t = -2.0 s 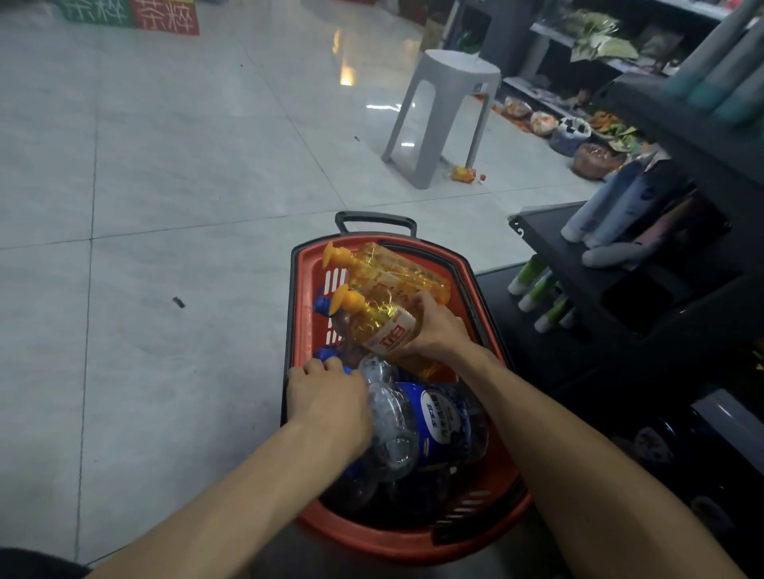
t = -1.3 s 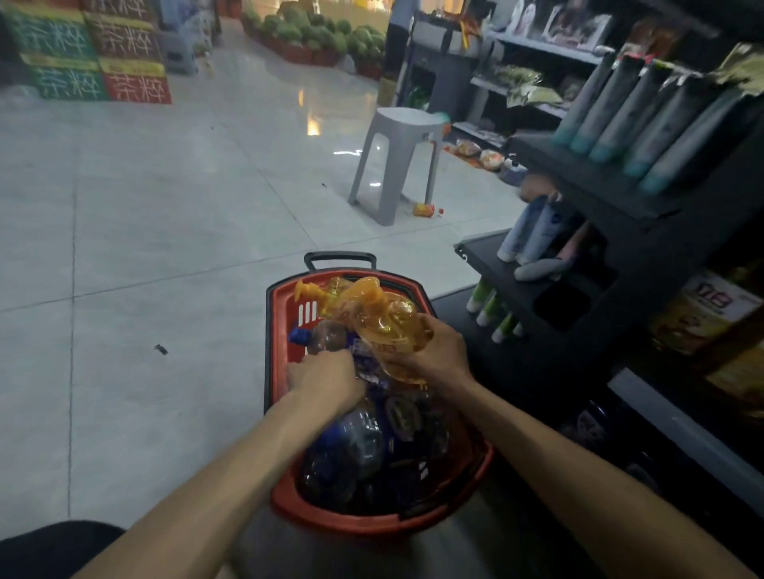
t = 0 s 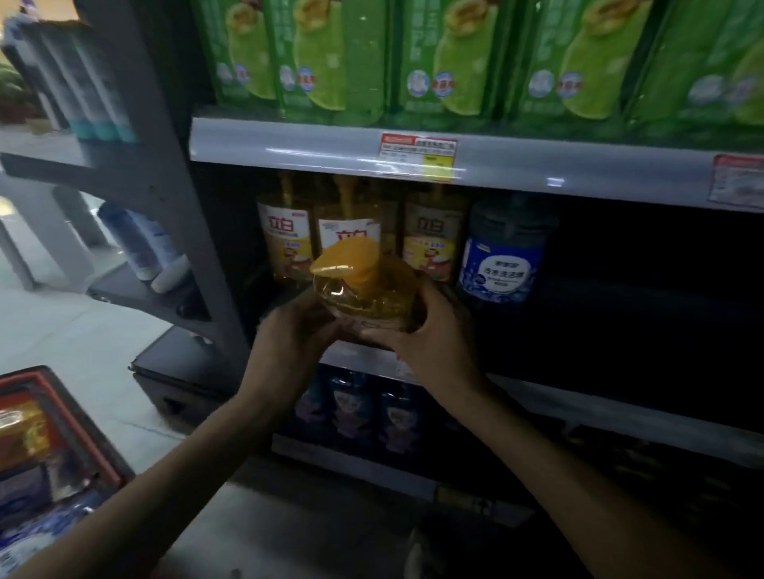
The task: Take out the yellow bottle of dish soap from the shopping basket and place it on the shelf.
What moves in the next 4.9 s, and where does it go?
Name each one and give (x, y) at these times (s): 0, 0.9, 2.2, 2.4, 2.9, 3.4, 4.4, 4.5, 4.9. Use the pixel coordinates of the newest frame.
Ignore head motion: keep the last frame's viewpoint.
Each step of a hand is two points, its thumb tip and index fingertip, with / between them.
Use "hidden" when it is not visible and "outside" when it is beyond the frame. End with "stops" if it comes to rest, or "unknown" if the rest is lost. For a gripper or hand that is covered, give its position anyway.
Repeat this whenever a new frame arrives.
yellow dish soap pump bottle: (364, 293) (426, 258) (420, 257) stops
yellow dish soap pump bottle: (18, 432) (18, 432) (18, 432) (18, 432) (18, 432) outside outside outside (77, 364)
left hand: (349, 319)/(357, 306) (408, 259)/(411, 234) (281, 340)/(276, 282) (175, 407)/(165, 323) outside outside outside outside outside
right hand: (357, 325)/(393, 269) (411, 261)/(450, 241) (289, 323)/(319, 257) (199, 385)/(233, 273) (14, 535)/(40, 408) outside outside outside outside

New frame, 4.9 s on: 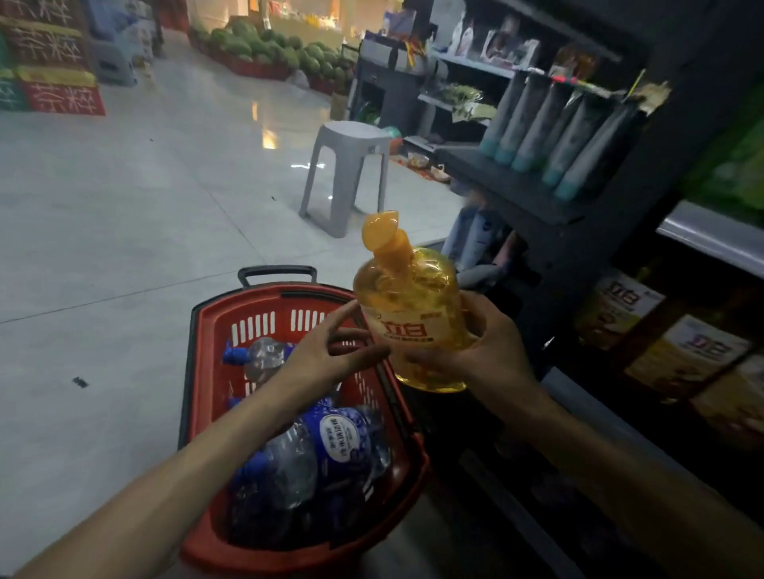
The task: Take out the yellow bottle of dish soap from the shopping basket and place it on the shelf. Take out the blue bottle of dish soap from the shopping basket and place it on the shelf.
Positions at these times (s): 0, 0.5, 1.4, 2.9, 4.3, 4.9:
yellow dish soap pump bottle: (414, 316) (487, 386) (706, 373) (713, 380) (689, 386) (689, 386)
red shopping basket: (301, 424) (301, 424) (301, 424) (301, 424) (331, 432) (399, 474)
left hand: (389, 347)/(372, 299) (489, 441)/(471, 383) (705, 411)/(696, 359) (646, 416)/(636, 372) (303, 496)/(291, 455) (340, 501)/(315, 507)
right hand: (407, 357)/(434, 298) (499, 434)/(520, 368) (691, 405)/(742, 378) (683, 417)/(711, 388) (426, 519)/(428, 504) (527, 531)/(521, 516)

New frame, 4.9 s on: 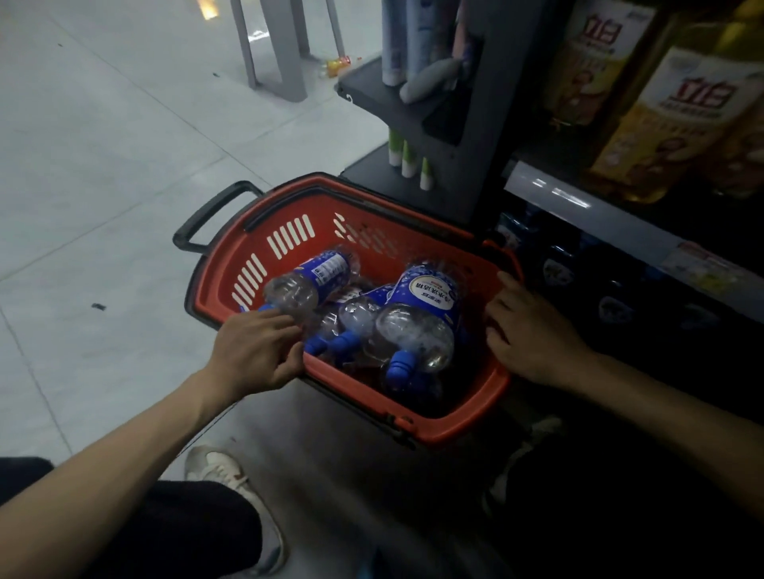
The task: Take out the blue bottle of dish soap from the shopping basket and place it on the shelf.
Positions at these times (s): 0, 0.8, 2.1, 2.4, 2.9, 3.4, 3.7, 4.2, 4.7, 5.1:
blue-label clear dish soap bottle: (420, 316) (420, 316) (377, 331) (373, 329) (364, 300) (367, 272) (364, 266) (377, 269) (437, 260) (594, 312)
left hand: (303, 340)/(287, 349) (271, 318)/(271, 307) (315, 345)/(318, 292) (280, 307)/(277, 261) (277, 305)/(280, 279) (309, 339)/(314, 313) (315, 339)/(320, 305) (321, 318)/(320, 285) (396, 244)/(402, 267) (586, 305)/(538, 278)
right hand: (490, 328)/(491, 318) (432, 351)/(446, 327) (404, 335)/(351, 299) (397, 340)/(354, 293) (371, 332)/(385, 275) (372, 306)/(387, 247) (372, 300)/(393, 245) (359, 288)/(391, 256) (435, 275)/(445, 247) (589, 333)/(589, 271)

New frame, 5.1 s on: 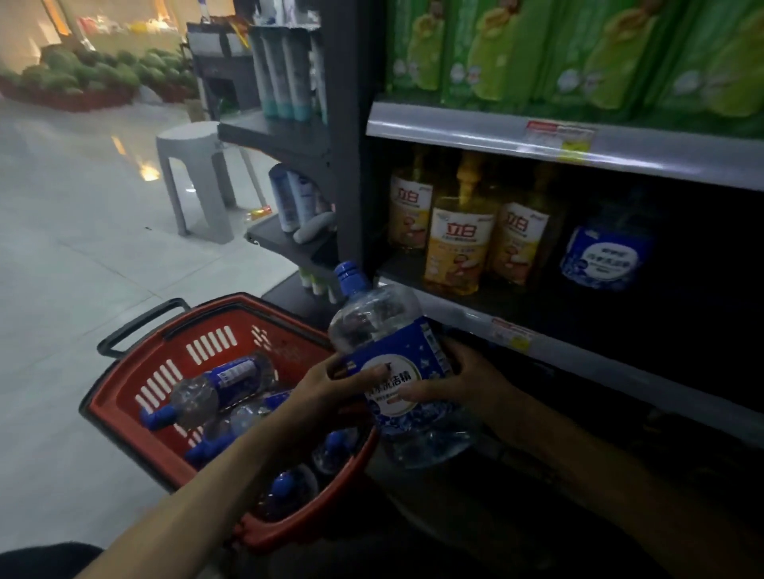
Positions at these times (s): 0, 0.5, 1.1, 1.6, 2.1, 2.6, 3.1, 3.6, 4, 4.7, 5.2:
blue-label clear dish soap bottle: (396, 376) (506, 360) (709, 356) (763, 305) (738, 273) (707, 263) (705, 258) (736, 260) stops
left hand: (392, 372)/(381, 360) (509, 393)/(487, 332) (712, 394)/(722, 316) outside/(738, 265) (735, 293)/(703, 263) (710, 296)/(680, 261) (704, 305)/(683, 287) (713, 355)/(691, 290) (557, 374)/(566, 279) (268, 455)/(263, 405) (226, 449)/(216, 416)
right hand: (406, 392)/(403, 349) (499, 396)/(513, 331) (683, 370)/(703, 351) (708, 339)/(749, 317) (703, 312)/(753, 286) (688, 304)/(738, 275) (694, 323)/(729, 295) (717, 347)/outside (587, 341)/(645, 277) (366, 449)/(358, 383) (252, 457)/(247, 398)

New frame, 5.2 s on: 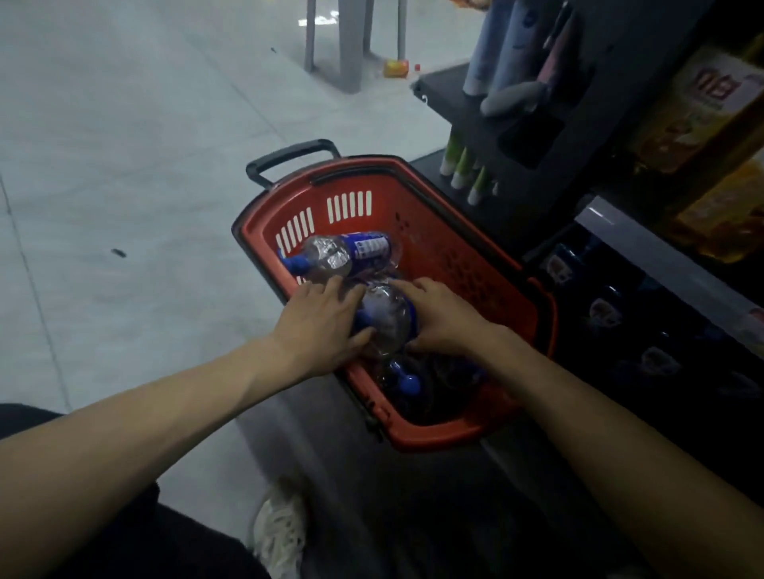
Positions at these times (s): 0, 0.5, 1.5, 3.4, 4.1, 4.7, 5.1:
blue-label clear dish soap bottle: (387, 316) (378, 319) (413, 283) outside outside outside outside
left hand: (372, 330)/(358, 289) (362, 314)/(354, 264) (368, 310)/(347, 244) outside outside outside outside
right hand: (394, 349)/(391, 282) (380, 343)/(365, 289) (390, 295)/(433, 252) outside outside outside outside

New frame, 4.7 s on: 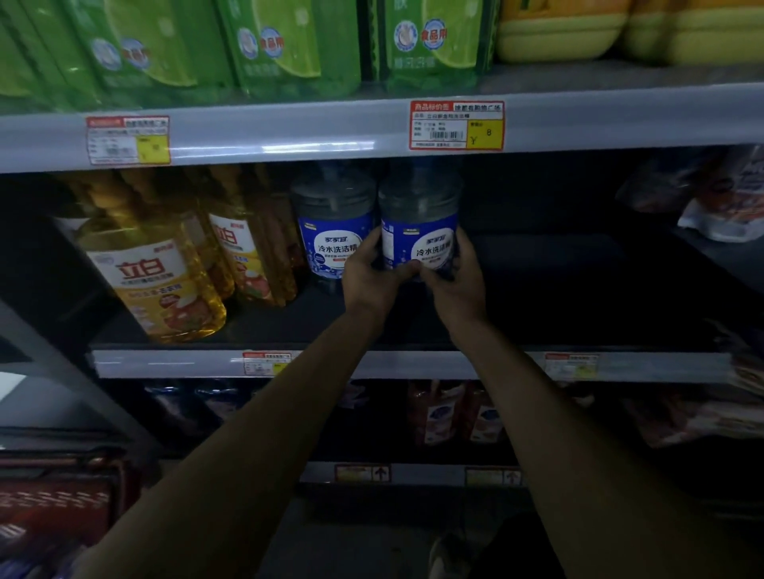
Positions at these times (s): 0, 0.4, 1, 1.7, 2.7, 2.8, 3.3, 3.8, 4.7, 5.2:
red shopping basket: (60, 507) (60, 507) (60, 507) (60, 507) outside outside (111, 570) (111, 563) outside outside
left hand: (415, 271)/(393, 234) (396, 307)/(377, 275) (269, 388)/(248, 311) outside/(29, 531) outside outside outside outside outside/(180, 523) unknown
right hand: (418, 272)/(451, 229) (428, 302)/(441, 257) (327, 361)/(342, 292) (148, 544)/(134, 482) outside/(139, 568) (116, 569)/(167, 555) (226, 537)/(251, 522) outside/(231, 567) outside/(217, 569) outside/(218, 572)

